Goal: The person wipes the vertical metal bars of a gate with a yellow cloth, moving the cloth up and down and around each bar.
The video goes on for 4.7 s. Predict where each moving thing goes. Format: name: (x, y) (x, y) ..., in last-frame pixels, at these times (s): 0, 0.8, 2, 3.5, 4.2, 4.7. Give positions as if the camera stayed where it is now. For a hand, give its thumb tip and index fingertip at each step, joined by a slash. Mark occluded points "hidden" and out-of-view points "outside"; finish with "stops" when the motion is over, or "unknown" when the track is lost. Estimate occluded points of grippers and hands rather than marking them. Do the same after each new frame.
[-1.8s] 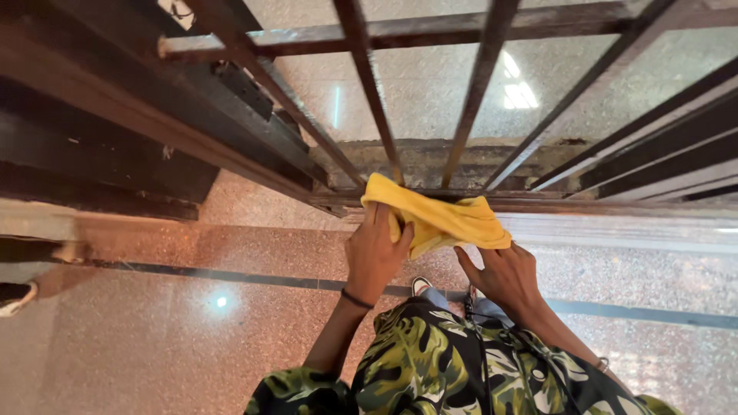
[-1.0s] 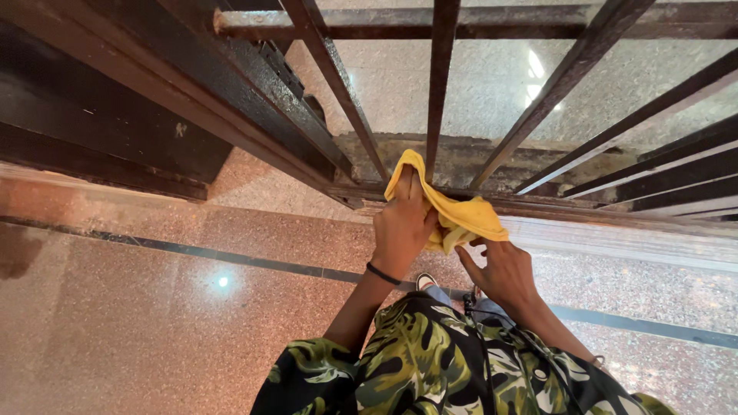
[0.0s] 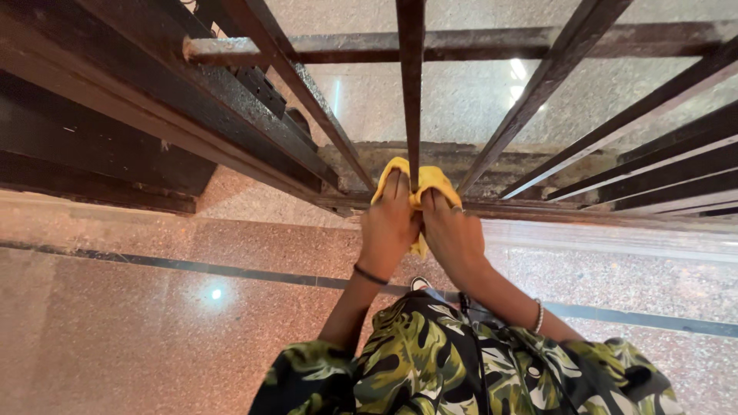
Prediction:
yellow cloth: (421, 187) (416, 203) (411, 208) (414, 212) (376, 216) (383, 201)
left hand: (420, 211)/(404, 172) (414, 236)/(397, 202) (414, 236)/(395, 204) (413, 242)/(395, 201) (362, 219)/(337, 195) (380, 207)/(365, 192)
right hand: (426, 216)/(431, 198) (423, 243)/(439, 219) (420, 248)/(436, 223) (426, 252)/(439, 224) (399, 259)/(413, 238) (397, 245)/(411, 213)

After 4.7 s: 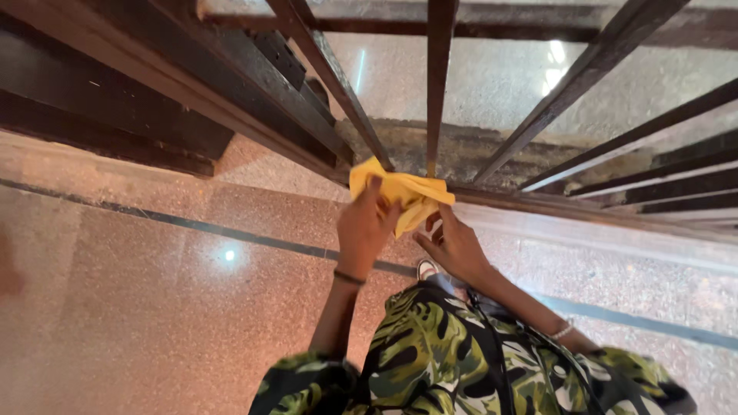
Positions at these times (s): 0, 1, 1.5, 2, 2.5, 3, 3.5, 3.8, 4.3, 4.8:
yellow cloth: (404, 193) (507, 206) (465, 192) (479, 200) (519, 204) (514, 202) (626, 136) (577, 167) (611, 144) (705, 113)
left hand: (400, 198)/(385, 182) (538, 230)/(539, 194) (421, 196)/(397, 162) (544, 225)/(532, 175) (462, 199)/(433, 166) (542, 246)/(542, 193) (621, 177)/(625, 152) (589, 175)/(587, 158) (614, 159)/(611, 145) (731, 125)/(725, 102)
right hand: (415, 239)/(432, 206) (533, 229)/(572, 196) (446, 210)/(448, 174) (538, 229)/(572, 187) (474, 223)/(485, 187) (549, 220)/(571, 208) (618, 171)/(622, 157) (578, 184)/(583, 179) (597, 159)/(608, 153) (676, 122)/(701, 108)

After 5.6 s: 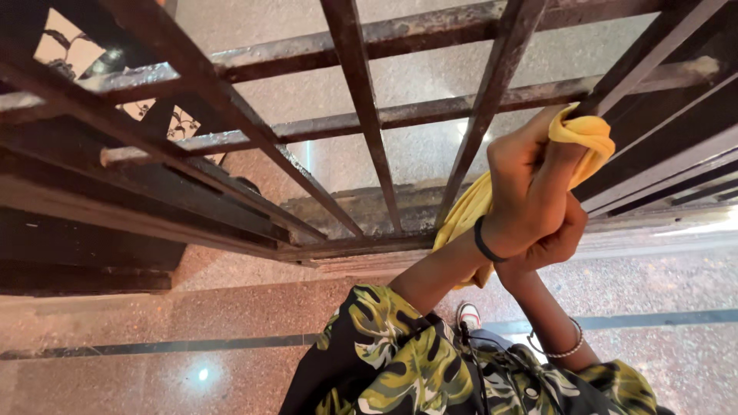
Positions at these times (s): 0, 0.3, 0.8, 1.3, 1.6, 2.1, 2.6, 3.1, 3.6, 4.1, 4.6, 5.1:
yellow cloth: (571, 144) (579, 148) (543, 188) (548, 222) (543, 213) (498, 201) (462, 232) (448, 207) (501, 210) (492, 205) (481, 222) (503, 189)
left hand: (581, 126)/(589, 135) (578, 139)/(589, 136) (551, 173)/(560, 173) (529, 145)/(539, 129) (515, 117)/(533, 120) (478, 155)/(488, 154) (431, 140)/(422, 137) (445, 158)/(457, 145) (442, 169)/(445, 152) (457, 160)/(474, 158) (448, 194)/(453, 180) (453, 141)/(469, 138)
right hand: (524, 203)/(538, 191) (496, 210)/(522, 199) (513, 242)/(540, 214) (525, 326)/(516, 301) (545, 328)/(532, 311) (524, 313)/(512, 295) (501, 302)/(490, 287) (438, 245)/(426, 230) (549, 202)/(558, 179) (556, 177)/(503, 145) (504, 197)/(487, 180) (545, 140)/(550, 127)

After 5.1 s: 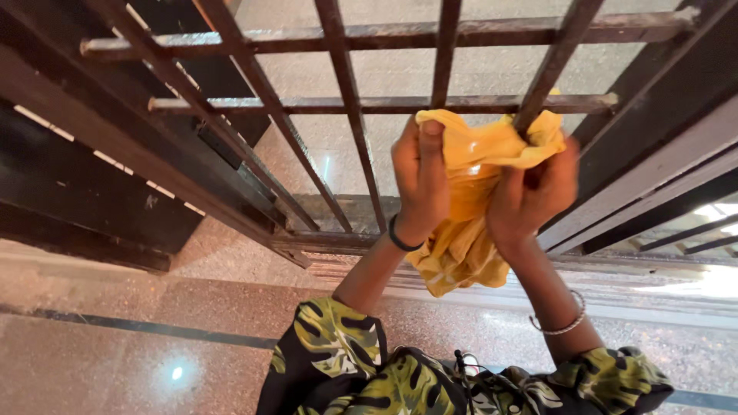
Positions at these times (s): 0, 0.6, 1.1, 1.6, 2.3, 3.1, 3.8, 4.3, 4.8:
yellow cloth: (473, 190) (471, 197) (449, 224) (450, 208) (459, 207) (468, 198) (464, 225) (440, 233) (432, 223)
left hand: (430, 136)/(448, 141) (440, 134)/(456, 149) (421, 192)/(432, 175) (414, 137)/(433, 150) (428, 165)/(436, 163) (433, 145)/(446, 146) (437, 193)/(447, 190) (392, 216)/(373, 195) (377, 163)/(389, 160)
right hand: (515, 152)/(522, 142) (514, 152)/(494, 149) (478, 190)/(469, 171) (486, 151)/(473, 150) (489, 162)/(478, 149) (520, 142)/(507, 135) (493, 182)/(477, 181) (463, 243)/(480, 225) (450, 225)/(452, 202)

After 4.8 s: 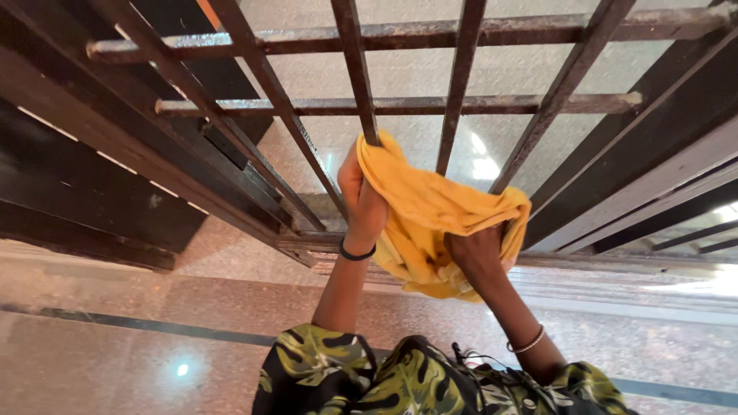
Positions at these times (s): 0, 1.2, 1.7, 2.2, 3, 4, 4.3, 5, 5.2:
yellow cloth: (432, 219) (437, 196) (437, 202) (439, 203) (455, 203) (438, 218) (444, 201) (446, 224) (445, 224)
left hand: (378, 156)/(391, 154) (381, 134)/(395, 130) (382, 135)/(396, 153) (379, 138)/(393, 144) (380, 156)/(396, 158) (383, 172)/(395, 170) (415, 174)/(396, 157) (425, 200)/(431, 194) (423, 201)/(429, 190)
right hand: (452, 221)/(454, 198) (451, 225)/(498, 191) (452, 225)/(493, 192) (463, 230)/(495, 193) (527, 176)/(545, 153) (493, 197)/(481, 188) (504, 163)/(498, 153) (472, 205)/(464, 201) (478, 207)/(470, 202)

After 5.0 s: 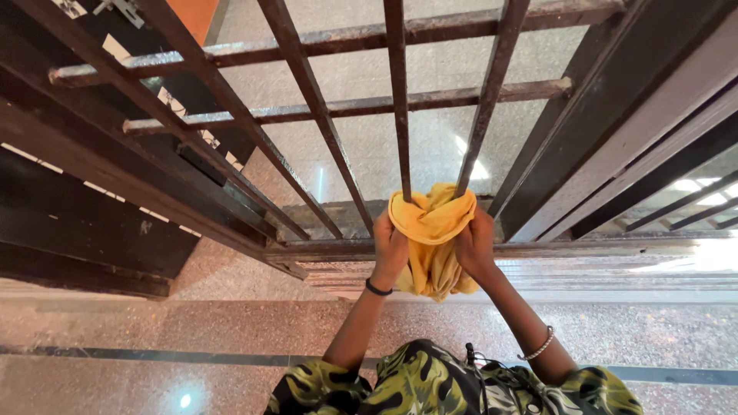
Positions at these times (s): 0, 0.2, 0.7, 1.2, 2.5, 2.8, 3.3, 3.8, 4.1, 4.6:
yellow cloth: (434, 233) (433, 234) (426, 235) (389, 254) (373, 220) (363, 251) (341, 241) (353, 247) (343, 239) (384, 226)
left hand: (410, 212)/(416, 204) (408, 213)/(413, 202) (403, 229)/(407, 221) (316, 233)/(284, 217) (268, 179)/(260, 161) (205, 211)/(187, 196) (242, 209)/(243, 197) (256, 208)/(260, 198) (246, 205)/(244, 198) (301, 191)/(304, 178)
right hand: (456, 211)/(449, 209) (463, 213)/(455, 209) (452, 220)/(449, 219) (429, 266)/(448, 247) (393, 268)/(428, 227) (423, 278)/(420, 249) (373, 260)/(382, 232) (392, 272)/(409, 241) (390, 273)/(417, 239) (442, 223)/(454, 203)

